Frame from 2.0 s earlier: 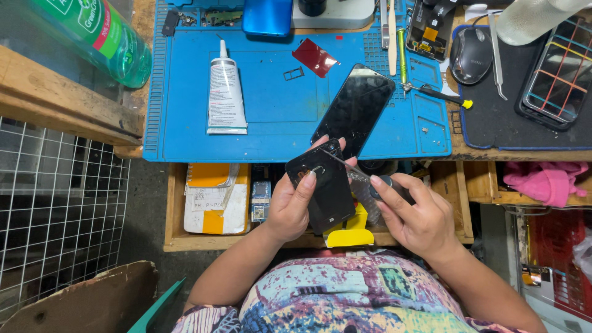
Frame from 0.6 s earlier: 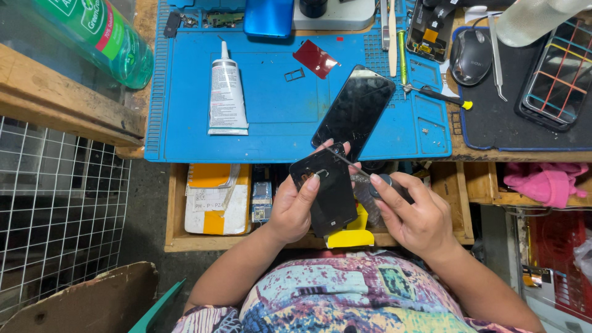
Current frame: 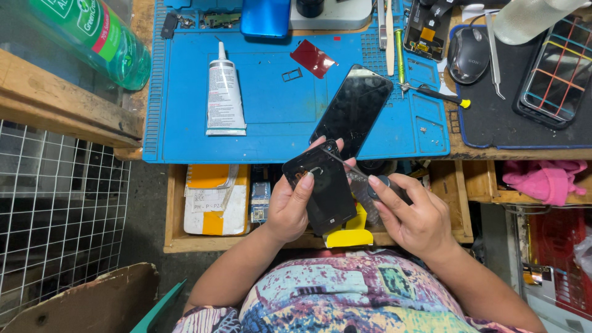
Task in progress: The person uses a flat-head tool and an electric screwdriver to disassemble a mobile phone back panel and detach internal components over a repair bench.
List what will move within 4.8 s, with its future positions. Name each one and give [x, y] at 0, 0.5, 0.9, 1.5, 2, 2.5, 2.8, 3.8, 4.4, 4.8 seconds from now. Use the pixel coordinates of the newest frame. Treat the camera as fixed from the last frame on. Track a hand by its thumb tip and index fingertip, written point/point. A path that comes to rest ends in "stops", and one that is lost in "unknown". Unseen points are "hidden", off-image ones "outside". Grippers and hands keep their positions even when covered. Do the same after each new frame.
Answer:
black phone panel with flex cable: [320, 188] [320, 189] [320, 189] [322, 188] [322, 188] [313, 181] [336, 204] [345, 175] stops
black electric screwdriver: [392, 190] [393, 190] [389, 192] [383, 196] [398, 189] [374, 230] [396, 218] [386, 210] stops
left hand: [310, 176]/[324, 140] [310, 177]/[324, 140] [311, 176]/[324, 140] [313, 177]/[328, 142] [311, 178]/[326, 141] [289, 176]/[295, 133] [296, 192]/[335, 180] [308, 177]/[327, 149] [306, 177]/[327, 151] [302, 176]/[324, 152]
right hand: [376, 201]/[372, 178] [376, 200]/[373, 176] [374, 202]/[369, 180] [367, 206]/[362, 184] [382, 196]/[382, 172] [380, 224]/[358, 192] [395, 219]/[377, 186] [364, 218]/[355, 195] stops

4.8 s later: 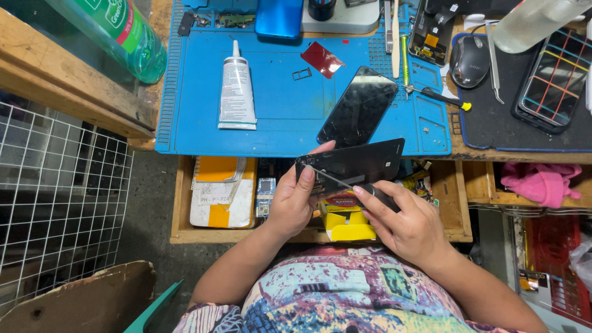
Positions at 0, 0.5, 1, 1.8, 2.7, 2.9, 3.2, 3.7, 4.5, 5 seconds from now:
black phone panel with flex cable: [351, 167] [351, 167] [353, 167] [350, 164] [350, 164] [351, 164] [351, 164] [350, 163] [255, 105] [226, 78]
black electric screwdriver: [388, 203] [389, 201] [388, 204] [390, 204] [391, 204] [392, 204] [392, 204] [400, 204] [413, 204] [410, 206]
left hand: [308, 168]/[330, 147] [309, 168]/[331, 147] [312, 171]/[333, 149] [307, 170]/[326, 144] [308, 171]/[325, 145] [308, 171]/[326, 145] [307, 171]/[325, 146] [305, 170]/[323, 144] [234, 122]/[213, 104] [207, 97]/[187, 80]
right hand: [365, 213]/[357, 189] [366, 211]/[358, 188] [365, 213]/[356, 190] [366, 212]/[360, 188] [367, 211]/[362, 189] [367, 211]/[362, 188] [367, 210]/[362, 187] [376, 209]/[375, 186] [426, 208]/[427, 169] [421, 210]/[422, 174]

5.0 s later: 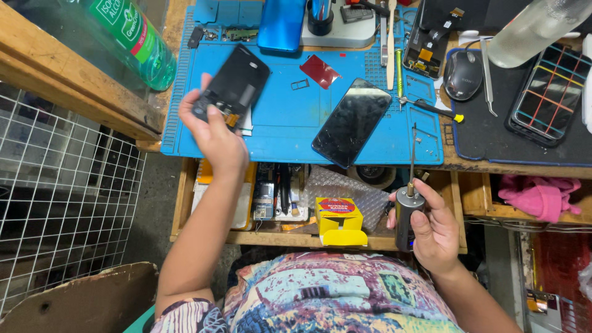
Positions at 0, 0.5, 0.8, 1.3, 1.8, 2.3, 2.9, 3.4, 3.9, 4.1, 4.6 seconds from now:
black phone panel with flex cable: [232, 89] [247, 89] [259, 90] [227, 72] [243, 82] [247, 103] stops
black electric screwdriver: [406, 215] [404, 214] [409, 215] [413, 215] [411, 215] [385, 223] [364, 221] [360, 222] [359, 228] stops
left hand: [214, 107]/[196, 90] [228, 107]/[214, 101] [258, 119]/[240, 89] [227, 105]/[219, 78] [241, 105]/[226, 79] [318, 147]/[334, 133] [351, 166]/[366, 155] [341, 167]/[359, 161] [333, 163]/[349, 162] [331, 163]/[347, 160] [326, 162]/[346, 146]
right hand: [416, 218]/[417, 183] [413, 220]/[413, 183] [417, 220]/[417, 186] [421, 223]/[423, 188] [420, 221]/[420, 187] [396, 223]/[386, 188] [352, 233]/[361, 191] [348, 236]/[358, 195] [345, 237]/[354, 200] stops

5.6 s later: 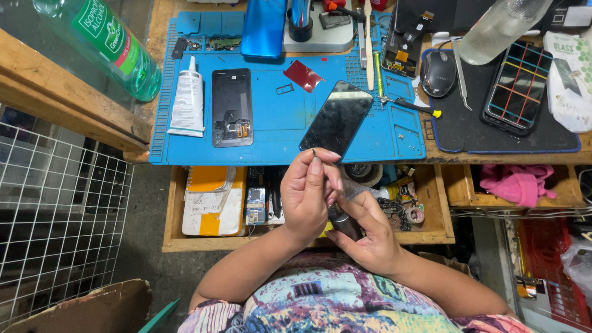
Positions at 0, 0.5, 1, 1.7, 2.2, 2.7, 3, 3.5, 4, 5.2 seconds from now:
black electric screwdriver: [343, 223] [343, 226] [343, 224] [342, 221] [342, 222] [428, 175] [510, 73] [506, 54] stops
left hand: [316, 164]/[333, 159] [308, 166]/[325, 161] [307, 164]/[322, 163] [302, 162]/[315, 162] [291, 154]/[304, 158] [254, 185]/[258, 191] [278, 171]/[281, 164] [293, 168]/[297, 168] [351, 145]/[324, 107] [335, 120]/[322, 95]
right hand: [332, 235]/[336, 196] [331, 237]/[334, 201] [331, 235]/[335, 201] [331, 233]/[334, 200] [331, 235]/[334, 202] [414, 181]/[435, 151] [504, 64]/[543, 41] [497, 53]/[541, 20] [506, 60]/[586, 22] [350, 175]/[341, 128]

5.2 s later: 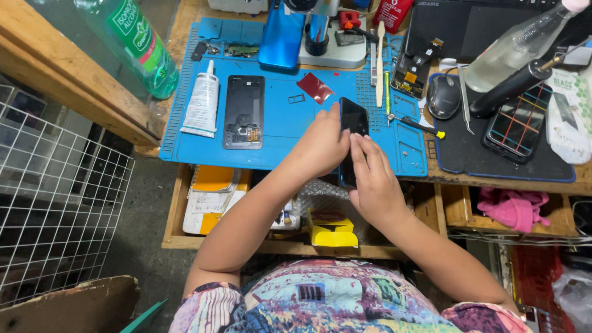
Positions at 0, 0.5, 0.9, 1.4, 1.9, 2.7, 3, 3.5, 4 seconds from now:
black electric screwdriver: [512, 88] [512, 88] [512, 88] [512, 88] [512, 88] [512, 88] [512, 88] [510, 88] [425, 163]
dark smartphone body with blue edges: [353, 139] [376, 135] [370, 147] [324, 142] [322, 149] [319, 147] [325, 145] [318, 148] [330, 144]
left hand: [347, 132]/[336, 107] [357, 145]/[362, 87] [335, 138]/[353, 106] [311, 164]/[307, 114] [326, 176]/[309, 123] [327, 176]/[308, 122] [327, 174]/[325, 128] [325, 172]/[320, 130] [335, 170]/[320, 131]
right hand: [357, 185]/[353, 139] [384, 156]/[376, 129] [398, 148]/[399, 119] [384, 146]/[388, 126] [392, 142]/[391, 129] [350, 136]/[348, 130] [378, 124]/[370, 114] [503, 89]/[557, 62] [453, 136]/[437, 107]

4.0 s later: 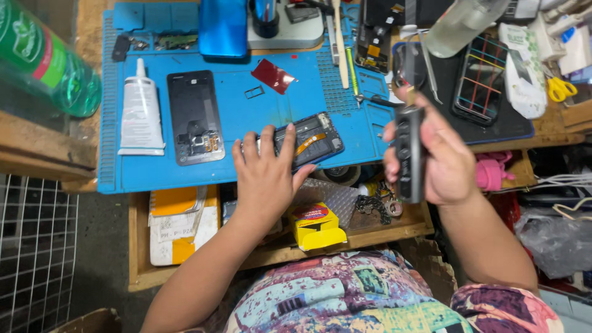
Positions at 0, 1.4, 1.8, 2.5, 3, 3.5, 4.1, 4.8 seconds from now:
black electric screwdriver: [409, 153] [369, 168] [369, 168] [367, 169] [373, 166] [375, 166] [373, 167] [364, 171]
dark smartphone body with blue edges: [303, 142] [288, 144] stops
left hand: [312, 167]/[289, 128] [302, 167]/[278, 125] [302, 167]/[278, 126] [302, 167]/[277, 126] [303, 167]/[277, 126] [302, 168]/[277, 127] stops
right hand: [435, 122]/[412, 89] [351, 182]/[336, 150] [349, 183]/[335, 150] [347, 183]/[332, 151] [354, 180]/[339, 148] [357, 180]/[342, 148] [353, 181]/[339, 149] [346, 187]/[332, 153]

